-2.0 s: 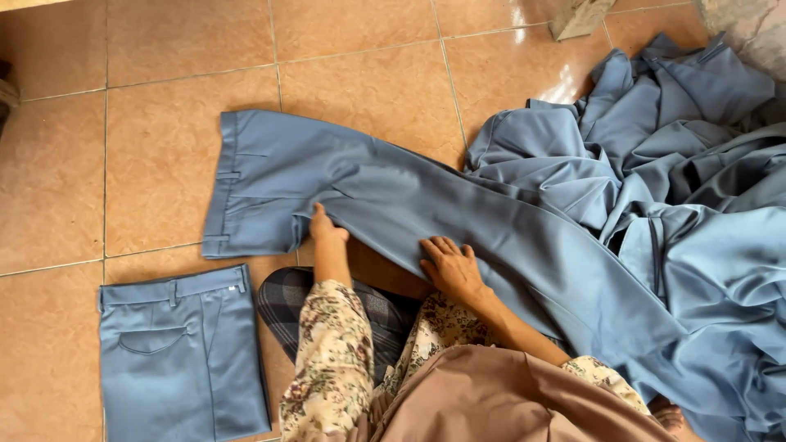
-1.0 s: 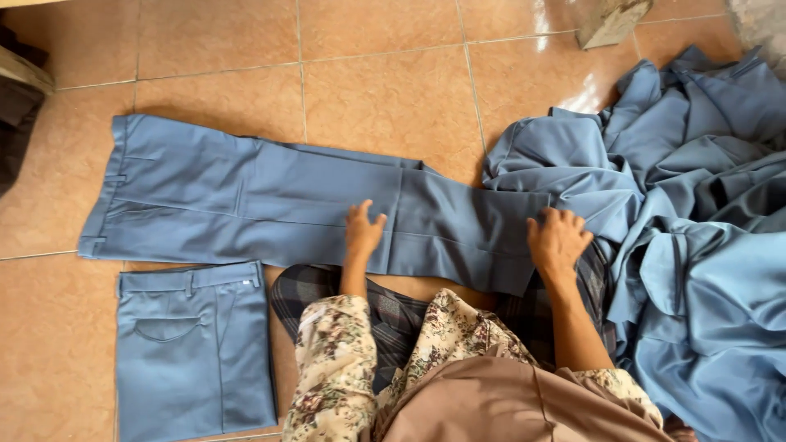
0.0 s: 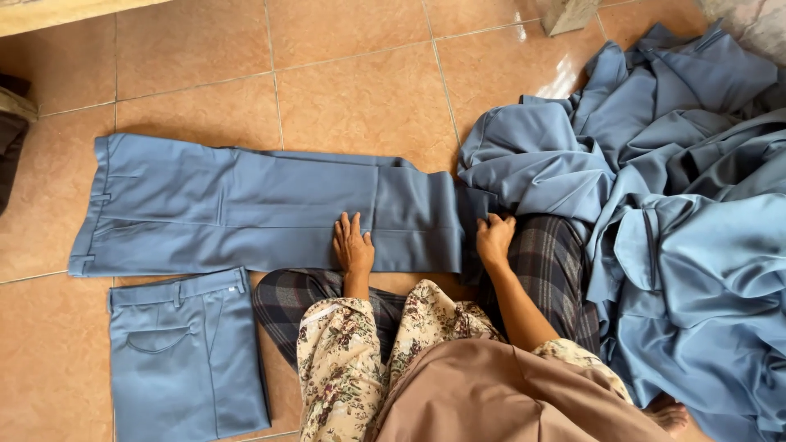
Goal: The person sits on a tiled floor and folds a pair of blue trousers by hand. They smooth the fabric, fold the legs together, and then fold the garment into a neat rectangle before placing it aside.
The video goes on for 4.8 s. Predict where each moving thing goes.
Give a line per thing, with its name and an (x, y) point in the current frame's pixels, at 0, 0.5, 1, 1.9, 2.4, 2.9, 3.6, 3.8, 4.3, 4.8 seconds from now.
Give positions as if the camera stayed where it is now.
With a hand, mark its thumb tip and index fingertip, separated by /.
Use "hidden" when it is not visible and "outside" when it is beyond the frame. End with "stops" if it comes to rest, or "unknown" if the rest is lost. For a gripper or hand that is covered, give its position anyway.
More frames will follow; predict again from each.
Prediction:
blue trousers: (295, 211) (318, 207) (330, 204) (351, 200) (343, 201) (337, 198) (348, 204) (325, 201) (329, 195) (366, 187)
left hand: (367, 235)/(357, 214) (356, 223)/(344, 211) (361, 192)/(361, 188) (373, 145)/(372, 145) (397, 170)/(385, 145) (413, 228)/(391, 208) (471, 270)/(468, 249) (473, 275)/(469, 260) (345, 240)/(329, 222) (377, 247)/(370, 218)
right hand: (480, 220)/(486, 216) (511, 172)/(525, 182) (531, 165)/(541, 164) (534, 173)/(535, 177) (532, 173)/(535, 176) (519, 174)/(548, 135) (467, 133)/(503, 68) (358, 187)/(371, 135) (456, 214)/(469, 200) (459, 195)/(467, 173)

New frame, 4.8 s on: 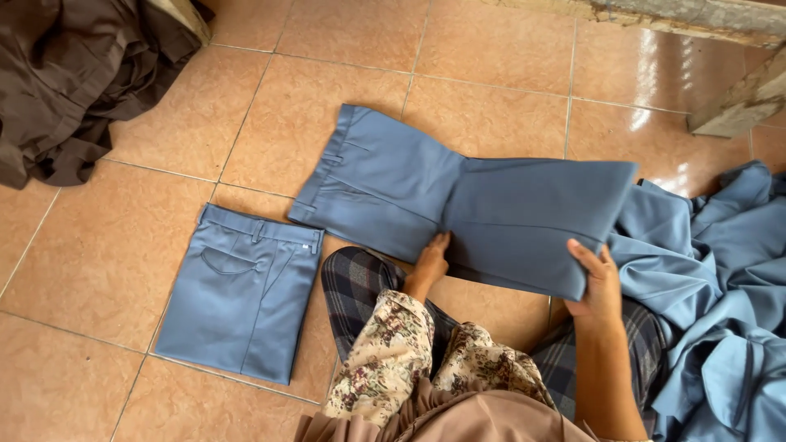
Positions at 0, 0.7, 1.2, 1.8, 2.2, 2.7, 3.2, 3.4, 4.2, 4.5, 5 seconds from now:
blue trousers: (461, 203) (465, 216) (463, 215) (472, 217) (430, 222) (460, 203) (466, 206) (463, 216) (273, 233) (238, 282) (240, 281)
left hand: (442, 261)/(447, 232) (502, 300)/(497, 306) (403, 222)/(393, 209) (416, 223)/(396, 220) (410, 205)/(393, 202) (482, 212)/(485, 225) (468, 248)/(452, 252) (468, 245)/(451, 247) (224, 288)/(207, 276) (235, 355)/(225, 354) (219, 358)/(215, 365)
right hand: (569, 242)/(583, 225) (458, 228)/(464, 201) (467, 281)/(484, 252) (476, 296)/(499, 251) (485, 289)/(472, 259) (495, 267)/(496, 262) (494, 264)/(494, 256) (512, 241)/(505, 243) (341, 156)/(351, 135) (300, 247)/(316, 224) (307, 242)/(319, 217)

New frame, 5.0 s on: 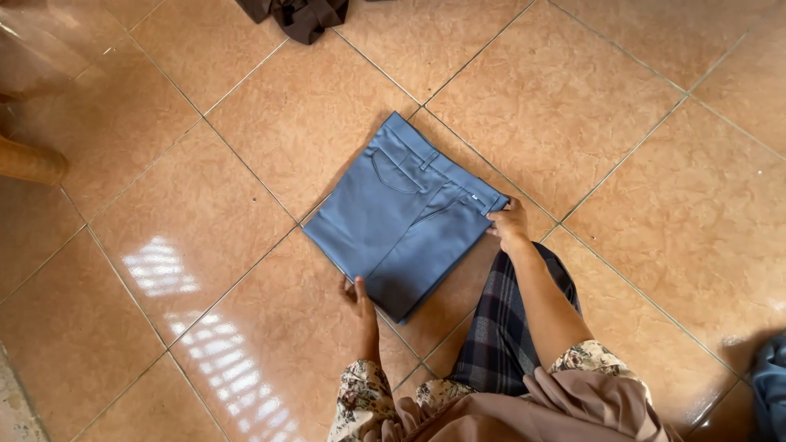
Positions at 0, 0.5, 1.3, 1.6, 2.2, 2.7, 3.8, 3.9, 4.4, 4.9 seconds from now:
blue trousers: (403, 214) (428, 229) stops
left hand: (360, 271)/(349, 272) (431, 235)/(406, 213) (647, 268)/(637, 232) outside outside outside outside outside (693, 288)/(685, 290) (622, 347)/(608, 340)
right hand: (485, 215)/(505, 196) (467, 224)/(474, 193) (659, 285)/(697, 264) outside outside outside outside outside outside (707, 355)/(738, 328)

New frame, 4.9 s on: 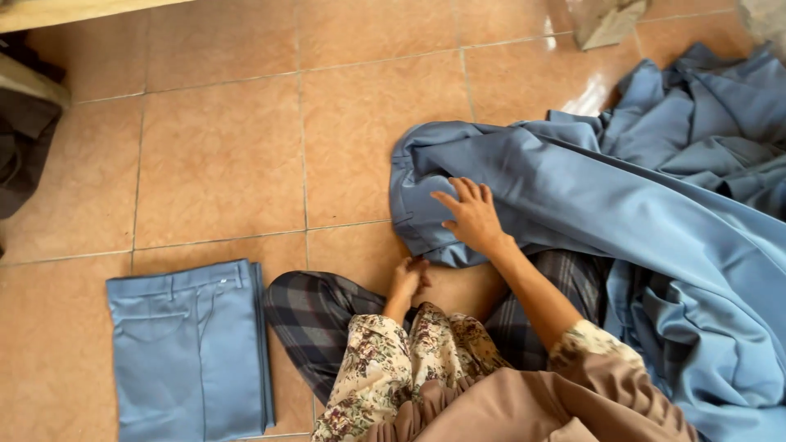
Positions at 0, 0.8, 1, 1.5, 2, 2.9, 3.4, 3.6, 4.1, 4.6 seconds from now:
blue trousers: (602, 215) (534, 218) (520, 227) (523, 219) (496, 216) (452, 220) (445, 218) (438, 216) (321, 212) (318, 211)
left hand: (428, 260)/(422, 261) (335, 219)/(336, 224) (315, 239)/(316, 242) (336, 228)/(317, 232) (299, 209)/(269, 216) (200, 223)/(188, 245) (342, 220)/(371, 227) (322, 216)/(336, 219) (216, 245)/(218, 264) (331, 189)/(334, 174)
right hand: (445, 225)/(435, 195) (395, 175)/(386, 167) (358, 258)/(339, 250) (454, 254)/(451, 246) (483, 197)/(471, 193) (415, 256)/(404, 242) (388, 243)/(381, 236) (402, 259)/(394, 242) (412, 270)/(410, 258) (491, 224)/(508, 206)

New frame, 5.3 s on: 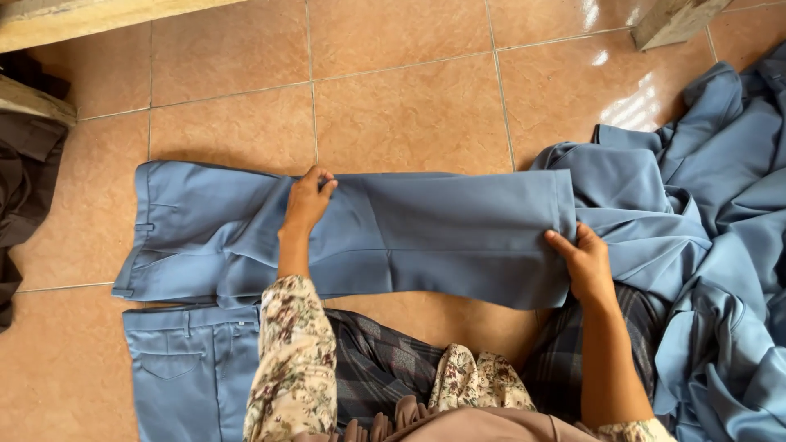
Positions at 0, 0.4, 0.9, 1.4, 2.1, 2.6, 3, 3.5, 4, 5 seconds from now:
blue trousers: (350, 236) (346, 232) (331, 236) (396, 228) (398, 227) (424, 242) (347, 237) (352, 231) (390, 238) (415, 240)
left hand: (334, 184)/(329, 180) (352, 181)/(354, 170) (358, 192)/(357, 173) (437, 237)/(441, 233) (442, 292)/(440, 292) (465, 317)/(478, 272) (503, 320)/(503, 309) (380, 269)/(361, 249) (414, 267)/(403, 249) (495, 323)/(496, 327)
right hand: (548, 231)/(555, 228) (544, 222)/(553, 217) (534, 223)/(546, 214) (623, 220)/(637, 209) (614, 217)/(627, 206) (650, 226)/(649, 181) (383, 233)/(398, 196) (501, 253)/(516, 238) (511, 264)/(517, 242) (437, 301)/(436, 265)

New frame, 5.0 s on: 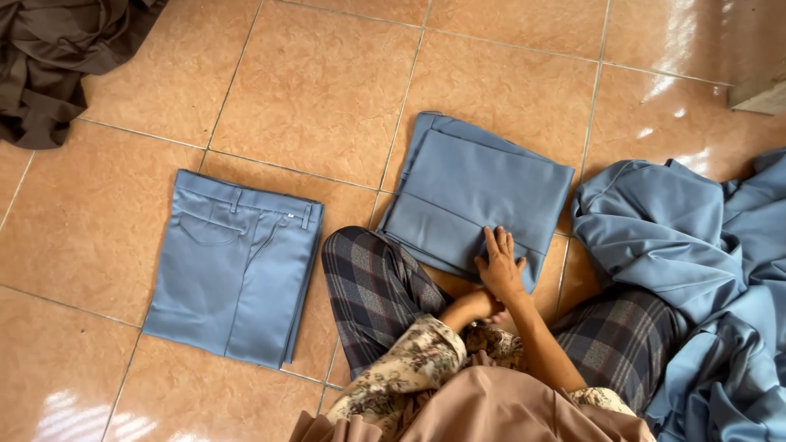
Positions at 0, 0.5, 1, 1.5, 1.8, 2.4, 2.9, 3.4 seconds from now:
blue trousers: (476, 199) (483, 189) (473, 190) (482, 191) (430, 202) (465, 190) (467, 205) (424, 217)
left hand: (512, 305)/(511, 309) (416, 209)/(402, 199) (416, 218)/(387, 207) (459, 199)/(424, 214) (407, 195)/(402, 186) (479, 265)/(483, 299) (455, 244)/(439, 236) (354, 237)/(341, 219)
right hand: (476, 260)/(487, 228) (494, 250)/(501, 215) (485, 274)/(500, 233) (488, 269)/(508, 228) (467, 266)/(460, 241) (489, 240)/(484, 241) (517, 224)/(509, 231) (495, 159)/(499, 155)

